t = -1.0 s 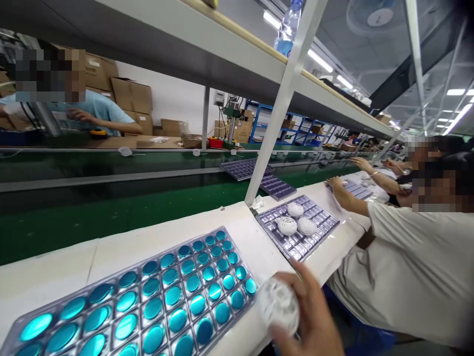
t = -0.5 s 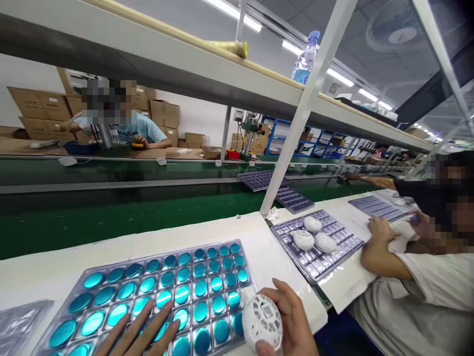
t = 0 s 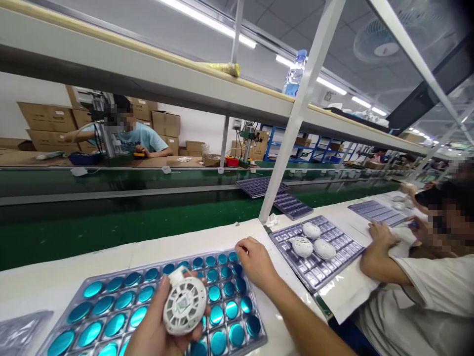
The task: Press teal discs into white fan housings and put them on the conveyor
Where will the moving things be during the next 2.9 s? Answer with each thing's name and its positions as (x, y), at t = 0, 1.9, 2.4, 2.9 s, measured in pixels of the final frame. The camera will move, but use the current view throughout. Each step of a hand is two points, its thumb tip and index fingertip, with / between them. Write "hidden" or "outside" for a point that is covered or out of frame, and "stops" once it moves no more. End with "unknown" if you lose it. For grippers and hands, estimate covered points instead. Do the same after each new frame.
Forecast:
white round fan housing: (185, 305) (188, 286) (171, 243) (160, 216)
left hand: (176, 278)/(193, 275) (183, 283)/(186, 263) unknown
right hand: (237, 255)/(232, 259) (187, 297)/(179, 267) (211, 317)/(219, 254) (312, 264)/(335, 252)

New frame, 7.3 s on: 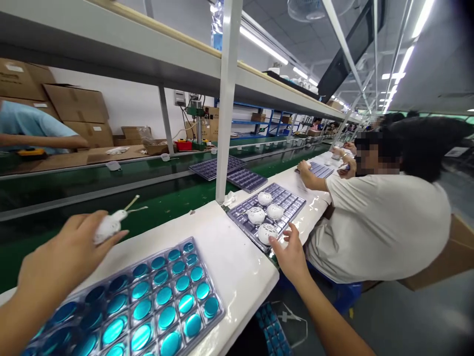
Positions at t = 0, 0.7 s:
white round fan housing: (108, 227) (39, 257)
white round fan housing: (267, 233) (156, 299)
left hand: (127, 234)/(109, 222) (151, 279)/(168, 274)
right hand: (273, 237)/(287, 224) (194, 283)/(194, 267)

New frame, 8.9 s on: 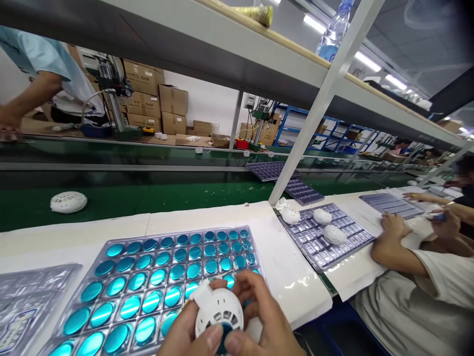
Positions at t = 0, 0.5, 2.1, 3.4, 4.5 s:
white round fan housing: (219, 316) (206, 261) (111, 201) stops
white round fan housing: (290, 216) (290, 216) (194, 266) (182, 209) (132, 191)
white round fan housing: hidden hidden hidden (295, 214) (199, 262)
teal disc: (224, 336) (199, 259) hidden hidden hidden
teal disc: hidden hidden (217, 263) (183, 214) hidden
right hand: (225, 340)/(230, 286) (263, 239)/(258, 227) (219, 258)/(222, 257) (289, 215)/(299, 208) (234, 247)/(237, 249)

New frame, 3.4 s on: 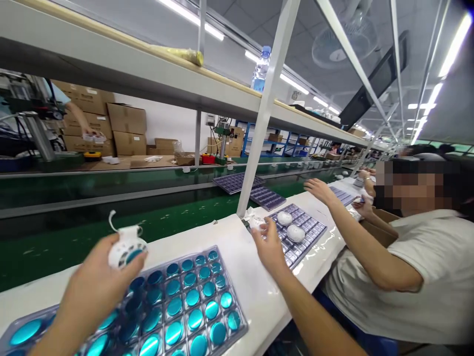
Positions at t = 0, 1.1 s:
white round fan housing: (127, 253) (48, 248)
white round fan housing: (258, 225) (154, 314)
left hand: (135, 252)/(126, 239) (141, 303)/(144, 291)
right hand: (252, 228)/(262, 219) (200, 279)/(203, 280)

